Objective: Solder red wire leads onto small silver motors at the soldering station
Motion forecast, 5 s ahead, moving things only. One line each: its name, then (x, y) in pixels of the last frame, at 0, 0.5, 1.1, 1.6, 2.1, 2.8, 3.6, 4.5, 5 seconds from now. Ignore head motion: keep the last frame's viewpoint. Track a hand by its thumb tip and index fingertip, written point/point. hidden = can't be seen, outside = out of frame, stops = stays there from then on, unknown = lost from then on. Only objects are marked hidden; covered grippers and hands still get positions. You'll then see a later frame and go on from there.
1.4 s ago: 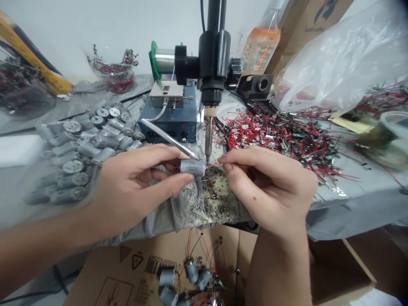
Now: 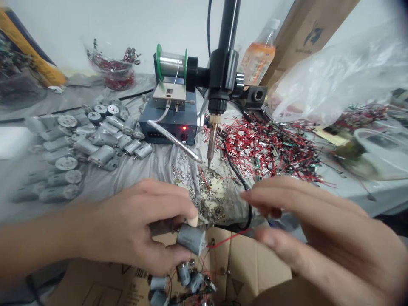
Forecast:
small silver motor: (191, 239) (193, 238) (194, 232) (195, 230) (194, 229) (194, 227) (194, 221) (194, 208) (193, 184)
red wire lead: (226, 240) (205, 273) (197, 264) (194, 259) (194, 258) (193, 257) (194, 251) (196, 239) (204, 215)
left hand: (182, 236)/(184, 234) (183, 234)/(190, 237) (194, 234)/(188, 235) (193, 233)/(192, 233) unknown
right hand: (244, 231)/(242, 208) (253, 168)/(243, 168) (275, 158)/(270, 154) (288, 166)/(285, 170) (259, 155)/(255, 155) (267, 159)/(260, 164) (272, 153)/(262, 149) (209, 176)/(227, 169) (258, 162)/(245, 161)

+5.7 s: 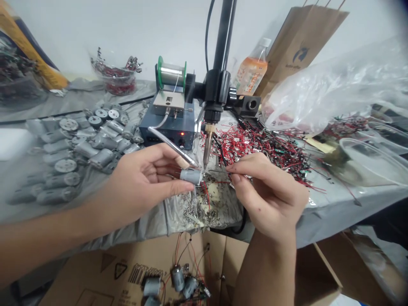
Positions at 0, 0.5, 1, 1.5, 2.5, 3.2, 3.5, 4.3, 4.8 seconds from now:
red wire lead: (207, 196) (207, 192) (207, 191) (207, 191) (207, 190) (207, 189) (209, 183) (210, 179) (212, 179)
black wire lead: (222, 171) (219, 170) (216, 174) (214, 174) (214, 174) (215, 171) (216, 167) (215, 170) (215, 170)
left hand: (199, 193)/(186, 171) (200, 192)/(186, 168) (196, 187)/(187, 167) (195, 185)/(184, 166) (199, 189)/(189, 167) (201, 188)/(189, 167) (202, 184)/(194, 161) (195, 180)/(194, 160) (192, 179)/(193, 161)
right hand: (231, 174)/(224, 178) (232, 174)/(224, 179) (228, 174)/(217, 180) (228, 175)/(216, 180) (227, 174)/(214, 178) (229, 172)/(217, 177) (232, 170)/(219, 171) (229, 170)/(218, 174) (229, 172)/(217, 174)

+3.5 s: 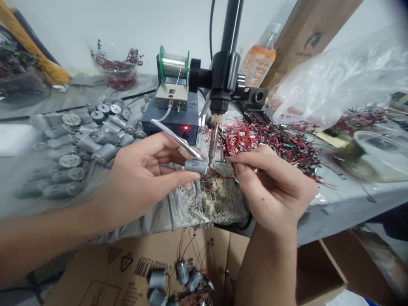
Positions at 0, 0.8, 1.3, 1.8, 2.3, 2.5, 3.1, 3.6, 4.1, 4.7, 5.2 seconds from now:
small silver motor: (196, 166) (196, 165) (196, 165) (196, 165) (195, 168) (195, 170) (196, 186) (194, 191) (197, 182) (197, 175) (197, 174)
red wire lead: (215, 178) (216, 174) (218, 174) (218, 175) hidden hidden hidden hidden (214, 196) (212, 190) (212, 190)
black wire lead: (222, 162) (221, 164) (221, 165) (220, 166) (219, 167) (218, 169) (221, 180) (221, 182) (223, 175) (221, 169) (221, 168)
left hand: (207, 179)/(199, 155) (200, 175)/(200, 154) (196, 175)/(198, 155) (196, 175)/(196, 157) (196, 178)/(194, 161) (194, 181)/(190, 166) (191, 197)/(193, 182) (192, 201)/(187, 186) (190, 189)/(190, 178) (194, 184)/(192, 175) (195, 182)/(193, 172)
right hand: (239, 164)/(226, 166) (236, 164)/(225, 169) (236, 167)/(223, 169) (234, 167)/(223, 171) (233, 168)/(220, 173) (231, 169)/(219, 176) (237, 177)/(228, 187) (237, 179)/(227, 189) (237, 173)/(224, 182) (234, 170)/(224, 176) (234, 169)/(224, 174)

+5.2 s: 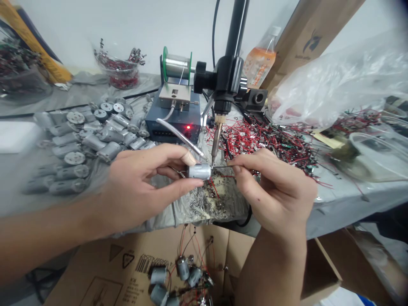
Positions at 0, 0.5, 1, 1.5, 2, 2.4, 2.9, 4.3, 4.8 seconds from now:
left hand: (197, 179)/(196, 170) (198, 179)/(195, 170) (198, 178)/(196, 171) (196, 176)/(195, 169) (193, 177)/(194, 169) (198, 177)/(194, 170) (195, 178)/(196, 167) (190, 175)/(193, 167) (192, 174)/(195, 168)

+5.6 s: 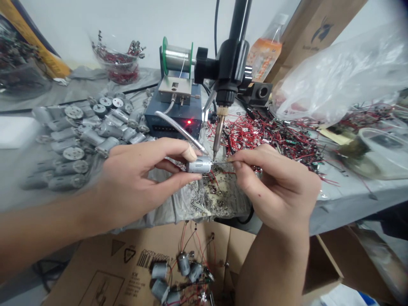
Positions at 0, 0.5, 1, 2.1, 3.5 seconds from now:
red wire lead: (215, 179) (215, 180) (217, 175) (220, 171) (220, 170)
left hand: (190, 172)/(194, 165) (189, 172)/(194, 166) (191, 167)/(193, 163) (199, 164)/(190, 165) (198, 164)/(188, 167)

